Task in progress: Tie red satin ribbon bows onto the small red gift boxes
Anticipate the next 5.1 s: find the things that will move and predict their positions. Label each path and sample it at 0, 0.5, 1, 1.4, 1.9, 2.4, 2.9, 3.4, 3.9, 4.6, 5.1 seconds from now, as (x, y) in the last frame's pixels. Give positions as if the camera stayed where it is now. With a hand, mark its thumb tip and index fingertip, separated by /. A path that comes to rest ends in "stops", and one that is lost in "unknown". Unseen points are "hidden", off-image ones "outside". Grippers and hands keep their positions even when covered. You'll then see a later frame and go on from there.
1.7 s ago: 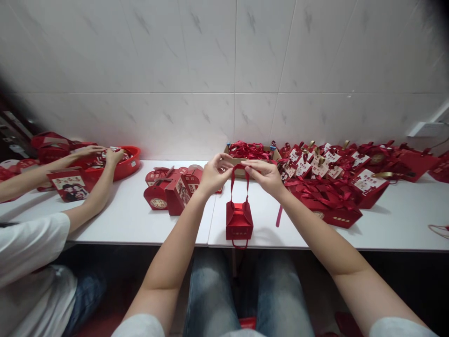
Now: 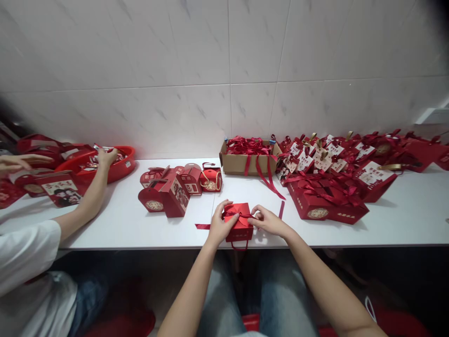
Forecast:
long red satin ribbon: (239, 217) (247, 215) (246, 205) (244, 209) (242, 212) (239, 213) (237, 200) (237, 210) (237, 213) (237, 210) (237, 216)
left hand: (237, 213)/(233, 203) (240, 216)/(239, 212) (239, 216)/(237, 210) (245, 202)/(243, 204) (229, 211)/(226, 218) (229, 212)/(221, 217) (233, 190)/(227, 178) (232, 212)/(233, 212) (235, 214)/(236, 213) (234, 210)/(232, 207) (232, 216)/(233, 215)
right hand: (248, 217)/(251, 218) (256, 211)/(259, 217) (255, 208)/(250, 200) (248, 209)/(244, 202) (247, 209)/(245, 210) (242, 208)/(241, 210) (236, 210)/(239, 219) (239, 209)/(240, 210) (239, 214)/(234, 213) (238, 213)/(237, 222) (244, 212)/(239, 214)

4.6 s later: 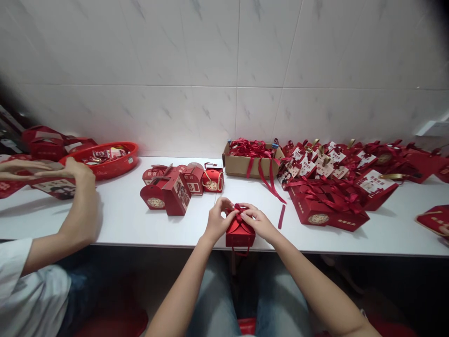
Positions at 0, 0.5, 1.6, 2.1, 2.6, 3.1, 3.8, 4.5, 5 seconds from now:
long red satin ribbon: (239, 212) (239, 217) (238, 219) (237, 218) (233, 222) (232, 220) (238, 219) (241, 219) (243, 218)
left hand: (237, 211)/(235, 208) (235, 216)/(236, 216) (233, 220)/(234, 219) (227, 218)/(229, 217) (230, 218)/(230, 218) (237, 214)/(230, 214) (240, 217)/(236, 215) (244, 216)/(231, 216) (244, 219)/(232, 217)
right hand: (241, 214)/(240, 223) (247, 214)/(241, 216) (238, 213)/(240, 212) (247, 217)/(236, 218) (250, 220)/(233, 226) (252, 221)/(233, 228) (248, 218)/(240, 224) (245, 209)/(246, 207) (247, 208)/(252, 206)

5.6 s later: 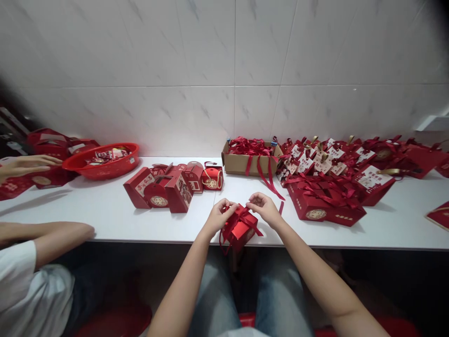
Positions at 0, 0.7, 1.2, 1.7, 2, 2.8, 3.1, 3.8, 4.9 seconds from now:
small red square gift box with cord handle: (239, 227) (243, 227) (318, 222) (362, 159) (336, 176) (368, 163) (358, 176) stops
long red satin ribbon: (240, 214) (244, 218) (317, 209) (364, 144) (336, 165) (369, 151) (360, 166) stops
flat red gift box with bride illustration: (180, 192) (180, 192) (180, 192) (180, 192) (180, 192) (180, 192) (180, 192) (180, 192) (203, 199)
left hand: (238, 206)/(231, 211) (231, 230)/(228, 222) (223, 231)/(223, 223) (223, 230)/(224, 222) (223, 230)/(223, 222) (224, 230)/(224, 222) (223, 230)/(224, 222) (224, 230)/(223, 222) (206, 209)/(196, 207)
right hand: (247, 203)/(250, 201) (240, 251)/(263, 217) (303, 233)/(338, 220) (345, 162)/(384, 158) (322, 177)/(356, 173) (355, 165)/(397, 165) (348, 175)/(383, 173) (317, 205)/(345, 194) (270, 227)/(272, 217)

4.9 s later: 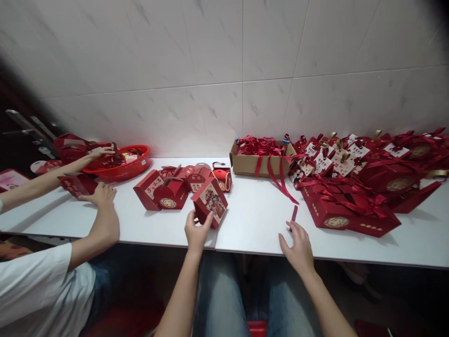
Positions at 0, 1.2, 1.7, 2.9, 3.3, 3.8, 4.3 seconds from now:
flat red gift box with bride illustration: (210, 202) (249, 216) (249, 213) (250, 214) (249, 213) (249, 184) (250, 172)
short red ribbon strap with gold fastener: hidden hidden hidden (262, 136) (269, 145) (275, 168) (266, 168)
left hand: (213, 214)/(203, 211) (236, 194)/(240, 193) (246, 192)/(245, 191) (245, 192)/(244, 188) (245, 192)/(244, 187) (241, 164)/(237, 155) (246, 161)/(256, 155)
right hand: (282, 234)/(285, 224) (255, 195)/(256, 192) (253, 164)/(254, 165) (259, 133)/(260, 133) (270, 139)/(268, 136) (278, 149)/(279, 147) (265, 165)/(262, 165)

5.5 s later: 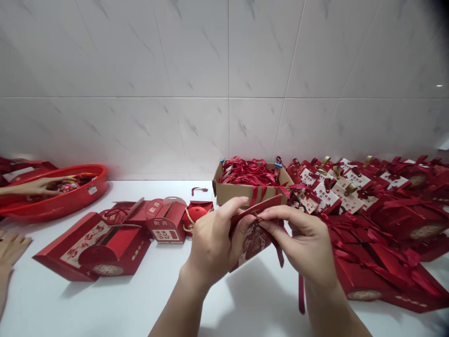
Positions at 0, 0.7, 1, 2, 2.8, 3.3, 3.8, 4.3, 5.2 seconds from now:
flat red gift box with bride illustration: (253, 234) (263, 224) (269, 206) (259, 220) (249, 221) (258, 228) (241, 239) (250, 241) (254, 248)
short red ribbon strap with gold fastener: (275, 242) (263, 228) (269, 222) (237, 229) (222, 236) (228, 230) (214, 284) (230, 252) (234, 245)
left hand: (246, 221)/(246, 201) (250, 217)/(243, 208) (265, 223)/(260, 225) (233, 237)/(224, 250) (189, 234)/(198, 230) (191, 243)/(201, 242) unknown
right hand: (264, 223)/(261, 220) (268, 207)/(275, 209) (279, 192)/(287, 201) (264, 205)/(275, 210) (254, 229)/(263, 228) (270, 221)/(283, 224) (247, 259)/(259, 262) (250, 257)/(261, 258) (251, 253)/(263, 247)

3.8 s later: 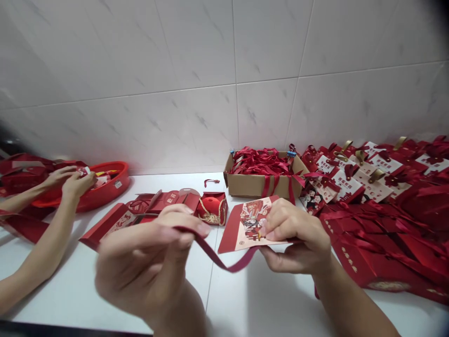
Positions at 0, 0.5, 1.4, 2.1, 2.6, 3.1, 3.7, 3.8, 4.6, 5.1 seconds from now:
flat red gift box with bride illustration: (253, 225) (263, 227) (266, 234) (263, 229) (266, 236) (269, 235) (267, 222) (271, 221) (276, 211) (275, 207)
short red ribbon strap with gold fastener: (228, 265) (242, 237) (247, 231) (236, 232) (244, 237) (250, 240) (279, 274) (281, 277) (282, 272) (273, 245)
right hand: (259, 244)/(272, 246) (263, 242)/(274, 243) (264, 239)/(275, 232) (266, 245)/(279, 236) (267, 243)/(279, 235) (268, 245)/(279, 236) (280, 251)/(299, 250) (281, 252)/(302, 251) (282, 250)/(306, 256) (282, 235)/(321, 245)

